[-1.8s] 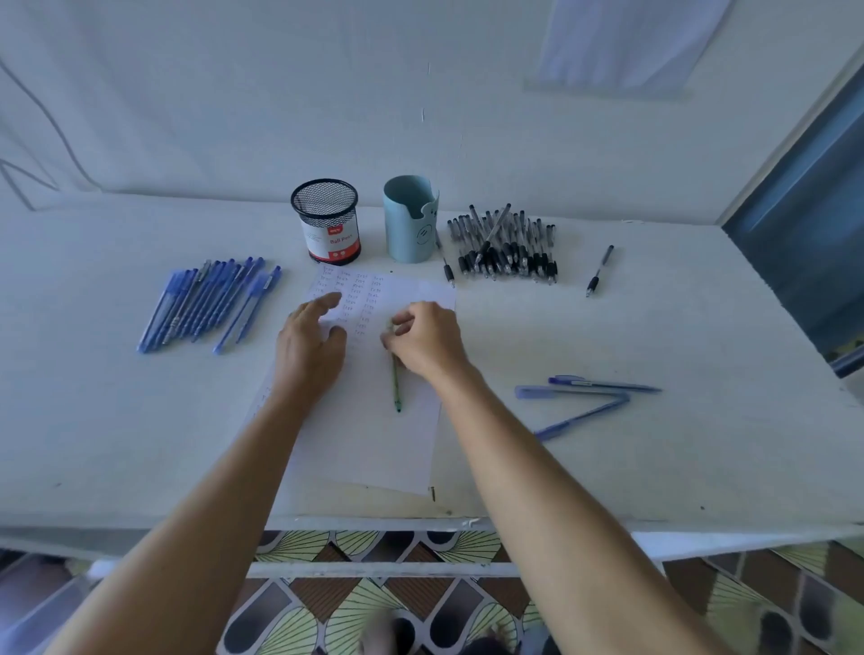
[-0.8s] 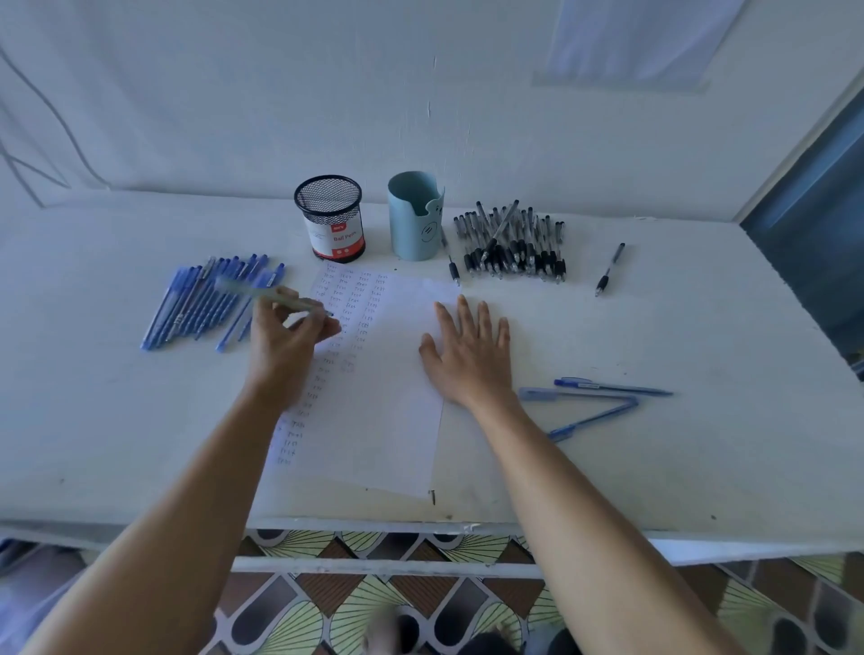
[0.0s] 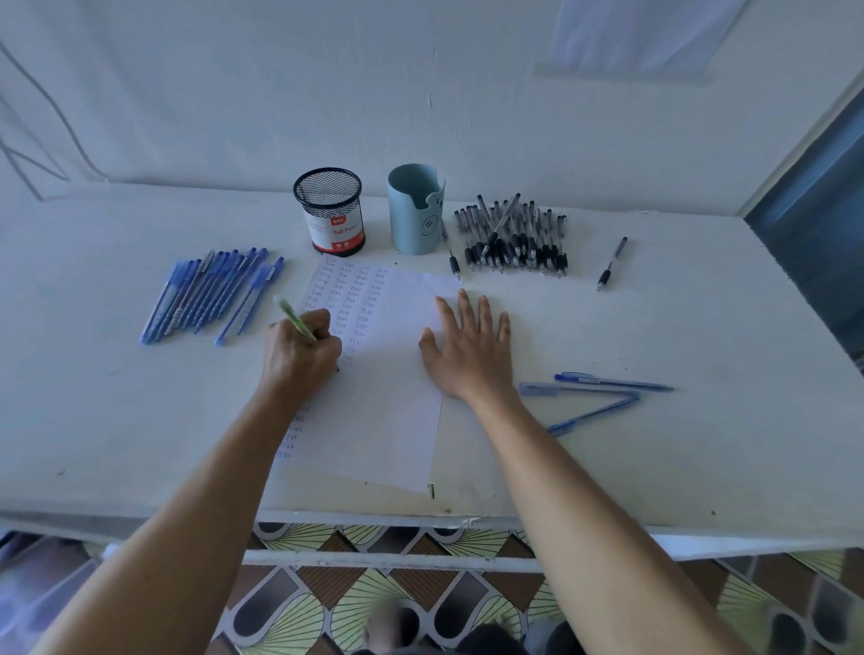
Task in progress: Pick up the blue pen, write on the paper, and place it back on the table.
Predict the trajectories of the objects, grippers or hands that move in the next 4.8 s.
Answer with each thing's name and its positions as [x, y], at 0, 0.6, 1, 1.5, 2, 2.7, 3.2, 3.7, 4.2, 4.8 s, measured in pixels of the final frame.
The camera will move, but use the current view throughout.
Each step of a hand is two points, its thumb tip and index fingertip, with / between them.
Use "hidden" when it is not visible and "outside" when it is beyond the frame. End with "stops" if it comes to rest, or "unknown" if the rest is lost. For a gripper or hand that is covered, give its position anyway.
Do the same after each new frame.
green pen: [305, 332] [315, 336] [318, 334] [297, 313] [475, 380] outside outside hidden hidden hidden
left hand: [321, 355]/[309, 347] [325, 354]/[321, 349] [331, 354]/[320, 348] [330, 331]/[336, 314] [512, 385]/[483, 410] outside outside outside/[594, 650] outside outside/[668, 607]
right hand: [430, 330]/[443, 293] [430, 330]/[444, 293] [405, 340]/[445, 294] [403, 337]/[444, 284] [549, 375]/[551, 340] outside outside outside outside outside/[729, 619]

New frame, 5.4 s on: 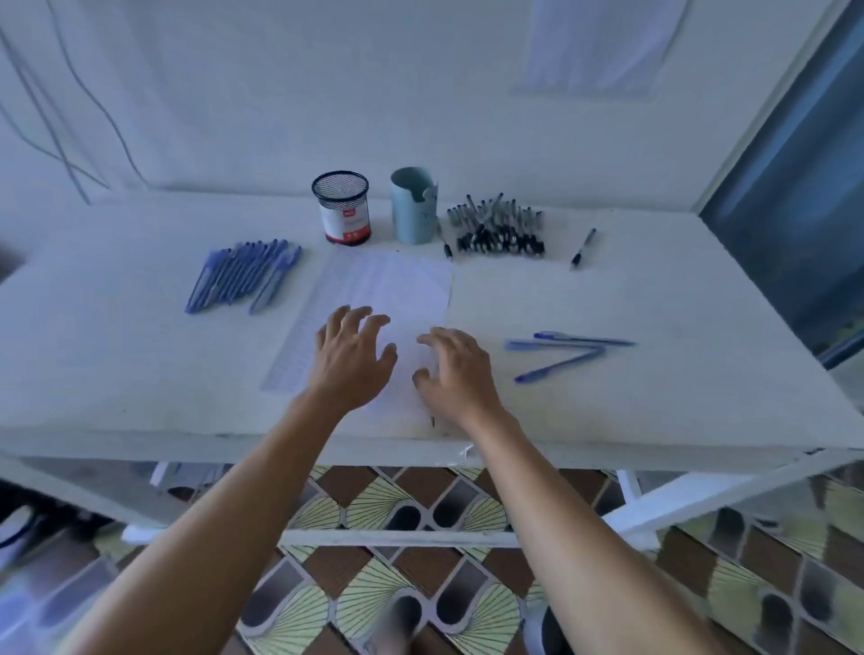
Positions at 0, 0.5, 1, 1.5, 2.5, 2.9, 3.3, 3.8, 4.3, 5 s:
blue retractable pen: [583, 339] [583, 339] [556, 324] [424, 344] [349, 284] [302, 277] [306, 275] [314, 292] [318, 292] [325, 295]
left hand: [391, 346]/[383, 320] [392, 348]/[381, 326] [393, 347]/[382, 323] [352, 335]/[356, 312] [336, 271]/[357, 279] [267, 251]/[292, 294] [313, 252]/[340, 273] [334, 317]/[317, 310] [334, 319]/[320, 310] [340, 320]/[326, 309]
right hand: [421, 371]/[421, 339] [491, 328]/[480, 322] [542, 321]/[534, 316] [410, 321]/[413, 314] [437, 318]/[435, 289] [436, 319]/[435, 292] [436, 318]/[434, 292] [436, 319]/[434, 291] [415, 326]/[430, 290] [414, 327]/[429, 291]

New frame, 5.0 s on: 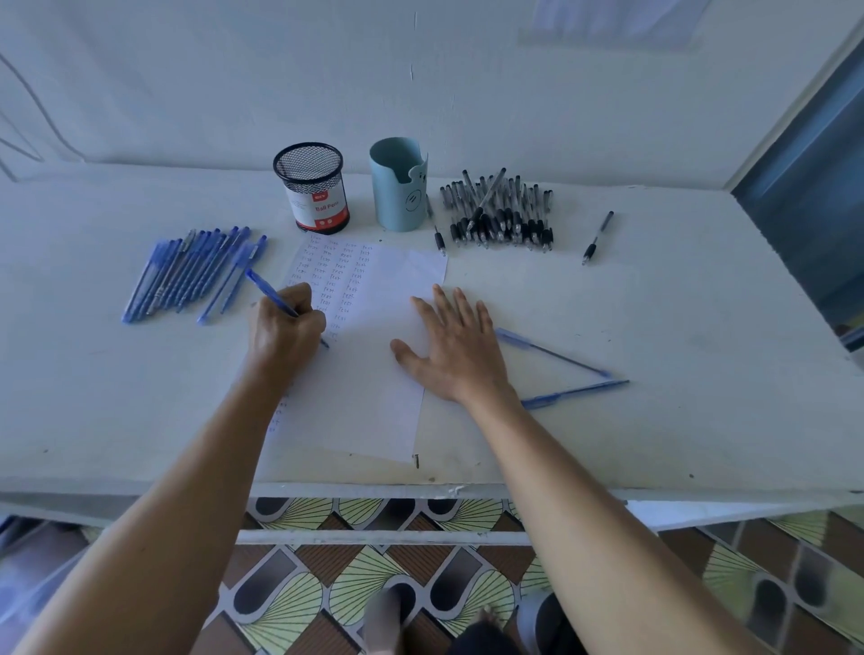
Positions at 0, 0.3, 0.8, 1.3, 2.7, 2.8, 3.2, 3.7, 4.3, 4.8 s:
blue retractable pen: [286, 308] [290, 309] [277, 295] [281, 294] [221, 290] stops
clear blue stick pen: [552, 352] [552, 352] [552, 352] [552, 352] [552, 352] [552, 352] [499, 327] [378, 369] [378, 361] [317, 303]
translucent blue pen cap: [512, 338] [512, 338] [512, 338] [512, 338] hidden hidden [463, 302] [367, 326] [374, 318] [382, 311]
left hand: [309, 333]/[290, 322] [310, 333]/[292, 324] [267, 262]/[294, 276] [283, 265]/[298, 265] [370, 329]/[360, 299] [368, 330]/[359, 299] [349, 321]/[350, 296] [301, 323]/[324, 303] [369, 346]/[377, 339] [351, 294]/[356, 298]
right hand: [398, 340]/[417, 294] [397, 341]/[418, 295] [397, 340]/[418, 295] [397, 340]/[418, 294] [447, 329]/[443, 298] [483, 336]/[485, 302] [481, 311]/[461, 288] [362, 320]/[374, 305] [425, 328]/[425, 294] [371, 319]/[371, 303]

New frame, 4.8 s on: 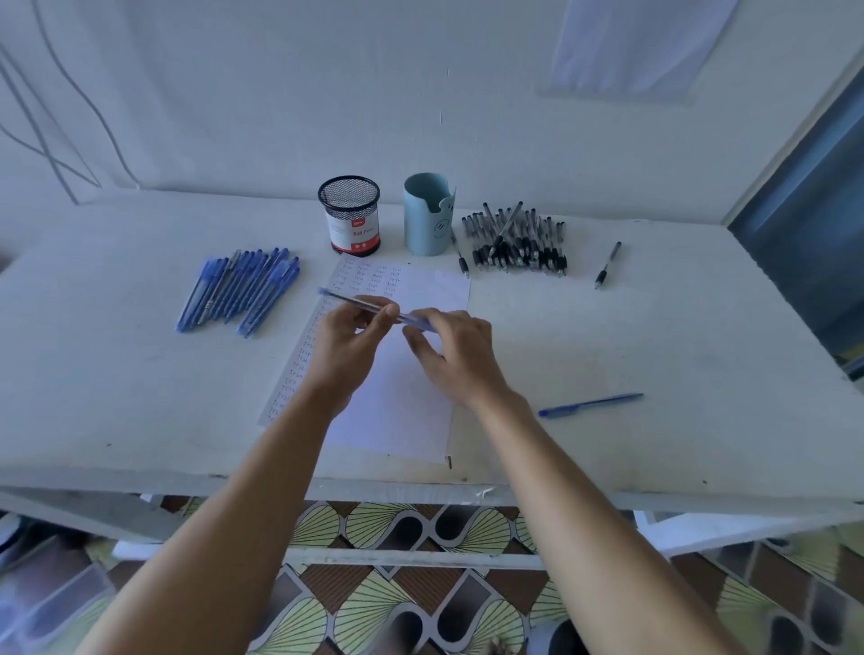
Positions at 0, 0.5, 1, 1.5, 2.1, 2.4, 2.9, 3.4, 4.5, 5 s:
clear blue stick pen: [377, 309] [362, 312] [280, 329] [319, 327] [324, 328] [328, 330] [332, 330] [330, 329] [371, 325] [374, 329]
translucent blue pen cap: [420, 323] [403, 327] [472, 330] [472, 339] [472, 339] [472, 339] [472, 339] [472, 339] [453, 326] [423, 329]
left hand: [393, 307]/[398, 311] [373, 302]/[380, 316] [306, 316]/[291, 320] [355, 330]/[342, 334] [334, 350]/[325, 345] [338, 350]/[327, 344] [340, 350]/[327, 344] [338, 349]/[332, 341] [380, 328]/[378, 329] [376, 333]/[369, 331]
right hand: [409, 331]/[407, 317] [397, 322]/[408, 334] [468, 333]/[467, 323] [401, 374]/[398, 340] [400, 375]/[401, 340] [400, 374]/[401, 339] [401, 375]/[402, 339] [399, 375]/[400, 339] [447, 332]/[445, 323] [414, 338]/[411, 327]

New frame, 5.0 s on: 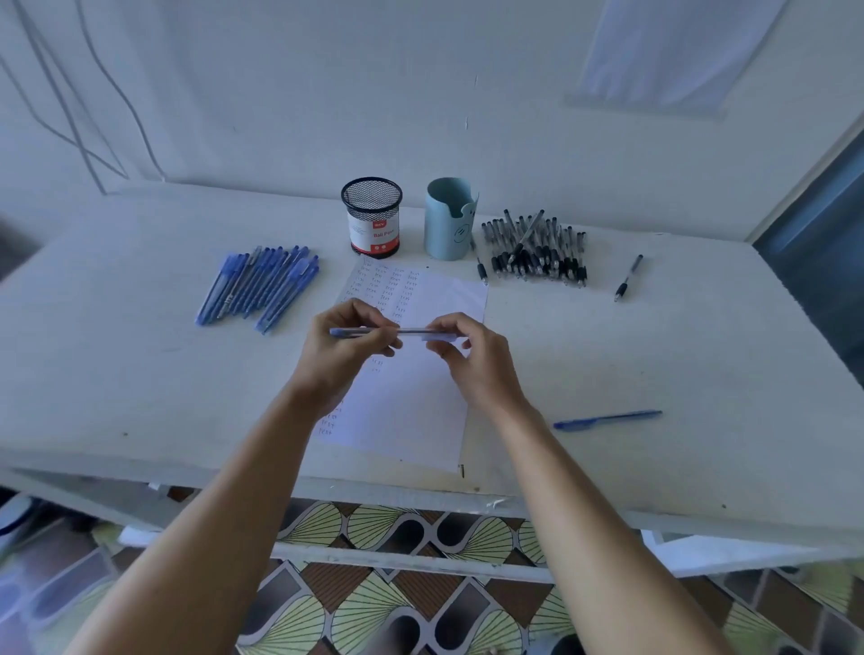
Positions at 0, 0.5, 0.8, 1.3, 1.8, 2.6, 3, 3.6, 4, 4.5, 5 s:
clear blue stick pen: [393, 332] [385, 331] [382, 334] [303, 297] stops
blue retractable pen: [607, 419] [607, 419] [607, 419] [607, 419] [607, 419] [591, 405] [442, 357] [435, 375] [406, 344] [328, 310] [332, 332]
translucent blue pen cap: [440, 335] [431, 332] [424, 333] [316, 276] stops
left hand: [394, 336]/[387, 334] [384, 335]/[375, 337] [382, 340]/[373, 339] [303, 308]/[300, 308] [382, 327]/[381, 309] [405, 348]/[401, 323] [368, 338]/[375, 315] [431, 336]/[401, 366] [396, 315]/[398, 338] [291, 271]/[312, 312] [375, 330]/[359, 337]
right hand: [431, 343]/[429, 332] [420, 338]/[414, 327] [414, 338]/[410, 324] [426, 348]/[424, 321] [430, 348]/[425, 323] [574, 411]/[556, 401] [434, 352]/[439, 364] [471, 355]/[466, 325] [462, 356]/[467, 325] [457, 358]/[454, 326] [454, 357]/[456, 325]

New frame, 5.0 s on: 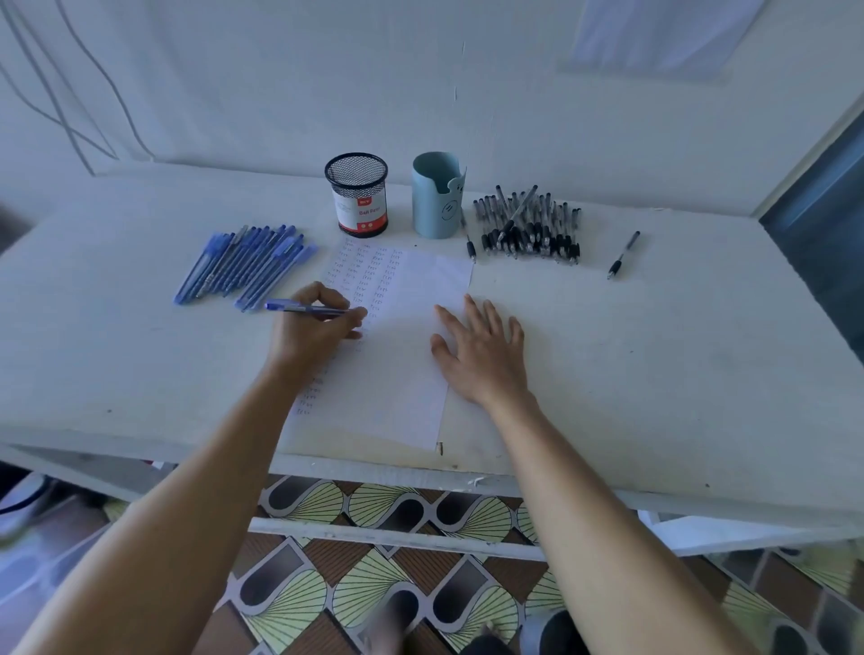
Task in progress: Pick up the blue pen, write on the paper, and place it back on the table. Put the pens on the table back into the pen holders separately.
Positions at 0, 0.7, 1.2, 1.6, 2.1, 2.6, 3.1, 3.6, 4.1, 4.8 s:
blue retractable pen: [312, 311] [309, 313] [314, 315] [317, 316] [329, 312] [315, 281] [298, 256] [293, 281] stops
black mesh pen holder: [358, 194] [358, 194] [358, 194] [358, 194] [358, 194] [358, 194] [358, 194] [358, 194] [369, 187] [377, 169]
left hand: [358, 309]/[341, 316] [326, 340]/[310, 330] [330, 340]/[313, 330] [335, 341]/[318, 330] [332, 276]/[345, 289] [328, 267]/[328, 267] [291, 269]/[292, 265] [351, 244]/[345, 215] [368, 194]/[365, 188] [366, 190]/[362, 180]
right hand: [437, 336]/[441, 304] [438, 335]/[441, 303] [438, 337]/[441, 304] [439, 336]/[441, 303] [437, 337]/[441, 305] [424, 319]/[438, 291] [421, 311]/[431, 278] [439, 300]/[444, 268] [453, 300]/[457, 271] [448, 296]/[441, 269]

